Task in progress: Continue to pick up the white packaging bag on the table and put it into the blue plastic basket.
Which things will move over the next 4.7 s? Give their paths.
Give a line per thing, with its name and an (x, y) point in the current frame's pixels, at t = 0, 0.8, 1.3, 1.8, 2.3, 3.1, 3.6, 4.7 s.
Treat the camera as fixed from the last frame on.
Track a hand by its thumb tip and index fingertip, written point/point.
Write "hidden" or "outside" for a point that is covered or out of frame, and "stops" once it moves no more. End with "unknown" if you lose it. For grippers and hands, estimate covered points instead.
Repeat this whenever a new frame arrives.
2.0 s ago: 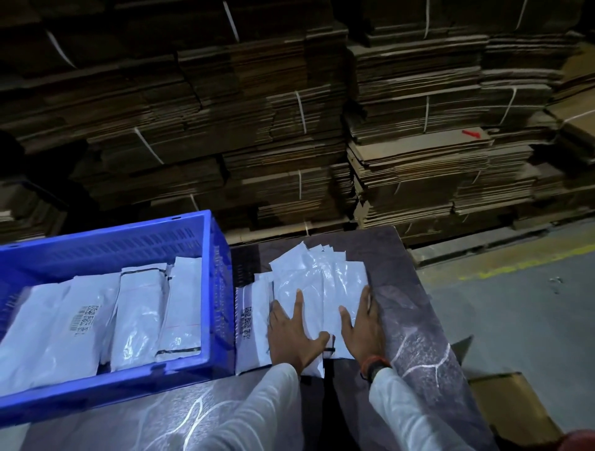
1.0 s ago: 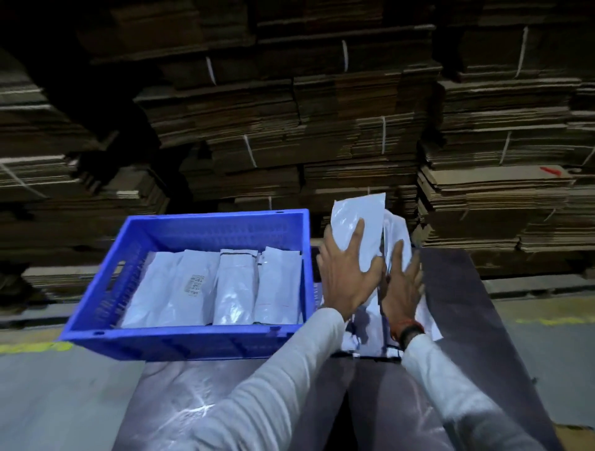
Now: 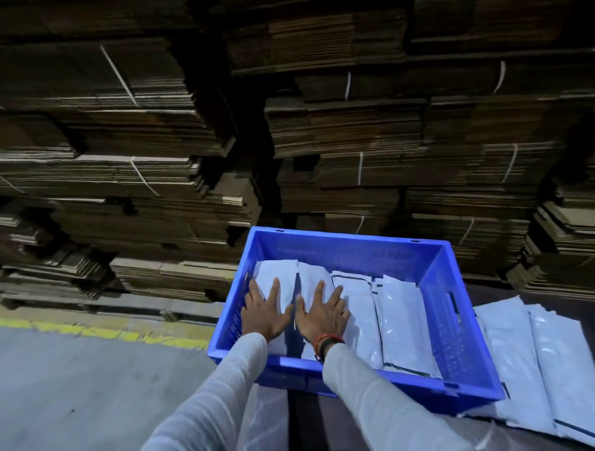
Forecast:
white packaging bag with printed code: (487, 364) (487, 364) (487, 364) (503, 365) (498, 362) (457, 282) (359, 312) (359, 319)
white packaging bag: (567, 372) (567, 372) (567, 372) (569, 372) (573, 377) (522, 282) (415, 310) (420, 326)
left hand: (294, 303)/(274, 277) (336, 277)/(316, 254) (543, 293)/(505, 262) (525, 353)/(492, 324) (516, 357)/(486, 322) (474, 265)/(455, 226) (375, 298)/(356, 270) (524, 307)/(505, 268)
right hand: (300, 297)/(324, 281) (365, 280)/(378, 255) (539, 300)/(548, 269) (552, 359)/(574, 331) (560, 367)/(580, 341) (500, 276)/(526, 245) (397, 305)/(416, 279) (533, 323)/(555, 288)

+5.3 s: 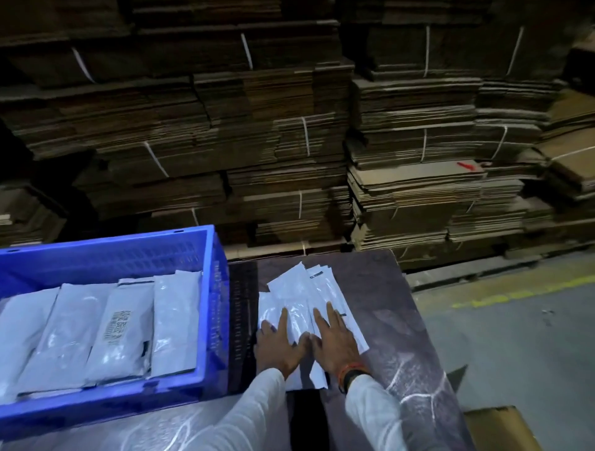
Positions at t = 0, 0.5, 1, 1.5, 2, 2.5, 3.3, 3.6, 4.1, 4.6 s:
white packaging bag: (284, 333) (279, 338) (271, 332) (265, 334) (256, 330) (251, 323) (17, 322) (8, 341) (29, 340) (8, 345)
white packaging bag: (303, 305) (308, 311) (305, 309) (302, 314) (305, 321) (308, 316) (109, 294) (58, 325) (68, 331) (66, 337)
left hand: (306, 333)/(281, 306) (295, 339)/(269, 308) (303, 346)/(272, 308) (286, 334)/(265, 300) (277, 333)/(258, 297) (269, 328)/(253, 288) (16, 322)/outside (3, 343)/outside (19, 340)/outside (79, 286)/(56, 255)
right hand: (312, 332)/(317, 304) (326, 342)/(339, 311) (303, 351)/(320, 316) (303, 347)/(310, 312) (292, 338)/(293, 305) (296, 324)/(302, 294) (85, 292)/(106, 257) (32, 325)/(57, 289) (21, 335)/(58, 303) (113, 297)/(149, 261)

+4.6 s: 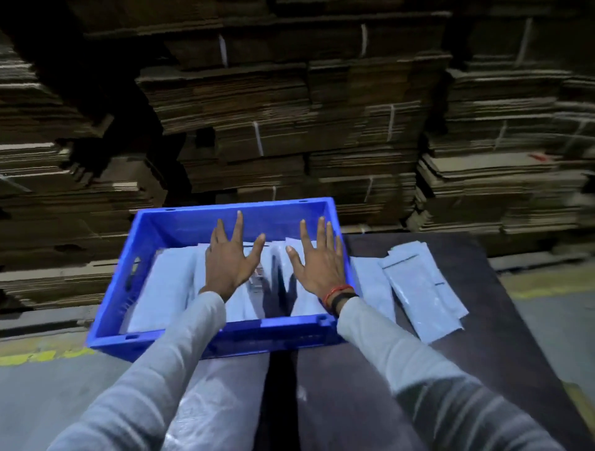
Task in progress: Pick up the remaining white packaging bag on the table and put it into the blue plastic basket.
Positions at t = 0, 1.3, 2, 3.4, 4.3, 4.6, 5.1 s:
white packaging bag: (374, 286) (380, 290) (400, 215) (259, 278) stops
white packaging bag with black strip: (418, 296) (430, 290) (442, 207) (304, 278) stops
white packaging bag: hidden hidden hidden hidden (397, 277) (392, 279) (385, 283)
left hand: (262, 237)/(238, 211) (401, 300)/(390, 273) (424, 218)/(414, 186) (310, 235)/(289, 212) (418, 277)/(385, 261) (417, 282)/(374, 265) (406, 288)/(389, 264)
right hand: (291, 247)/(306, 221) (419, 302)/(424, 281) (423, 223)/(441, 194) (306, 246)/(321, 217) (425, 297)/(419, 278) (414, 290)/(421, 266) (417, 290)/(432, 273)

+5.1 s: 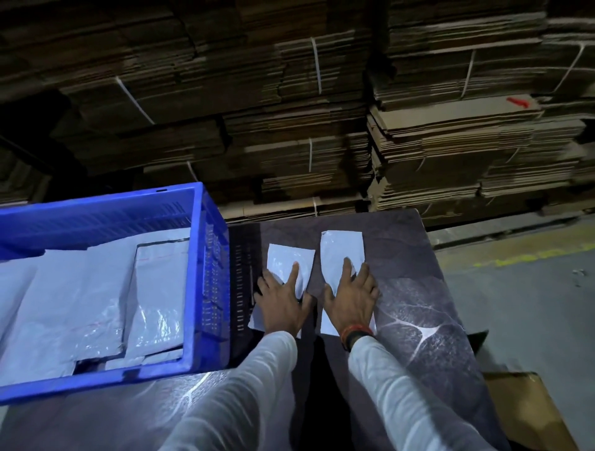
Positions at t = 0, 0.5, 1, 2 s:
white packaging bag: (284, 286) (279, 259) (6, 237) outside
white packaging bag: (345, 279) (334, 269) outside outside
left hand: (309, 292)/(292, 262) (307, 265)/(285, 231) (36, 235)/outside outside
right hand: (327, 292)/(349, 269) (328, 272)/(346, 241) (84, 223)/(113, 174) outside/(38, 279)

